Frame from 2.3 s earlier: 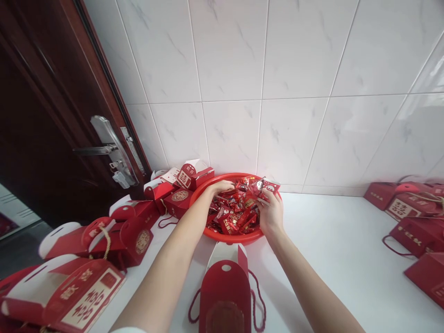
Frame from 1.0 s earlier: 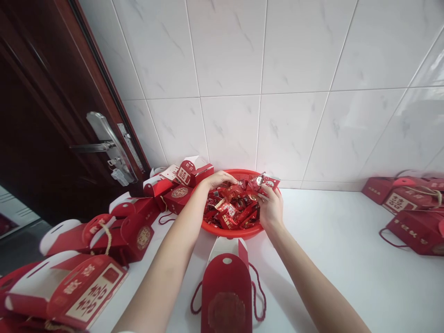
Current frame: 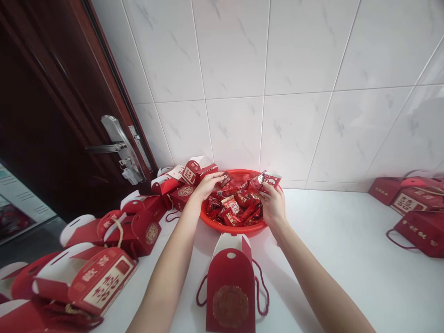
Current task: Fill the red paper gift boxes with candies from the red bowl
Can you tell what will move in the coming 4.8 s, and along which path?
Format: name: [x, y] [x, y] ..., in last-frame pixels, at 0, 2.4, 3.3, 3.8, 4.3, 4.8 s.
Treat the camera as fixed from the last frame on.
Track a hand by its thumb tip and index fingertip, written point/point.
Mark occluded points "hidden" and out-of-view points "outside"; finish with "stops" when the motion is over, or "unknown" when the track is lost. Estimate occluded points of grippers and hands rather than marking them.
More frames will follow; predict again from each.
red wrapped candy with white label: hidden hidden [231, 175] [234, 176] [231, 177] [232, 187]
left hand: [227, 179]/[228, 176] [226, 195]/[229, 195] [235, 182]/[232, 182] [234, 185]/[232, 183] [233, 178]/[234, 180] [228, 183]/[234, 180]

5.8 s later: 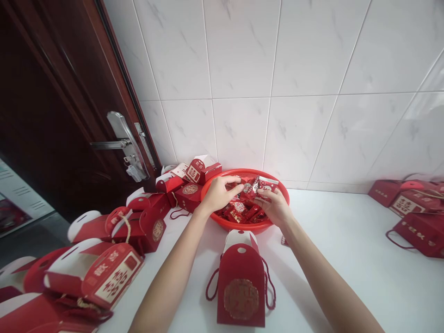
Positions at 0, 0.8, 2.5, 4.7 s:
red paper gift box with cord handles: [241, 280] [243, 282] [266, 271] [254, 264]
handful of red and white wrapped candies: [261, 187] [260, 221] [278, 232] [248, 262]
left hand: [247, 186]/[246, 184] [240, 244]/[233, 243] [254, 243]/[245, 242] [236, 257]/[251, 236]
right hand: [257, 190]/[258, 189] [261, 233]/[256, 222] [280, 243]/[274, 237] [258, 255]/[256, 248]

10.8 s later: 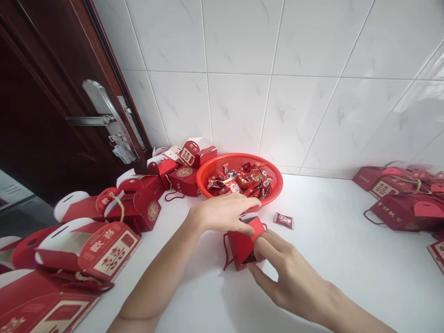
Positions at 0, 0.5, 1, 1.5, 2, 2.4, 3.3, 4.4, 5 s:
red paper gift box with cord handles: [247, 243] [248, 246] [247, 245] [248, 245] [248, 246] [250, 246] [263, 246] [271, 249] [267, 245]
left hand: [254, 233]/[254, 216] [252, 229]/[240, 226] [236, 228]/[236, 232] [240, 230]/[237, 226] [240, 229]/[239, 226] [245, 236]/[240, 231] [245, 230]/[260, 229] [280, 213]/[280, 204] [282, 214]/[280, 205]
right hand: [257, 260]/[257, 269] [258, 240]/[249, 238] [251, 239]/[258, 232] [247, 240]/[264, 236] [245, 241]/[255, 241] [252, 240]/[261, 247] [265, 242]/[273, 246] [290, 227]/[281, 218] [290, 239]/[285, 235]

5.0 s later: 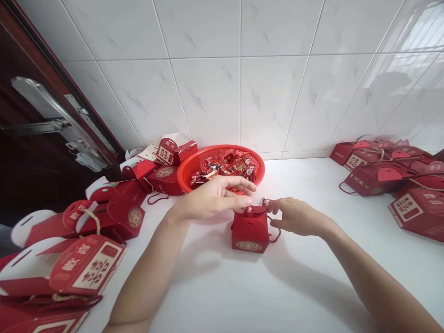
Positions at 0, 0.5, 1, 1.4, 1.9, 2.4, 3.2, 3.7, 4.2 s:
red paper gift box with cord handles: [250, 231] [256, 230] [257, 230] [273, 226] [268, 237] [274, 265] [282, 270] [372, 204] [404, 207]
left hand: [256, 201]/[257, 192] [255, 200]/[257, 190] [265, 206]/[272, 180] [267, 210]/[272, 192] [270, 220]/[278, 212] [277, 232]/[268, 235] [271, 225]/[268, 213] [258, 234]/[255, 232] [255, 234]/[255, 233]
right hand: [273, 221]/[268, 218] [268, 200]/[268, 207] [260, 202]/[259, 205] [274, 196]/[275, 202] [272, 215]/[267, 219] [270, 235]/[269, 238] [287, 230]/[291, 223] [384, 182]/[393, 184] [403, 186]/[413, 186]

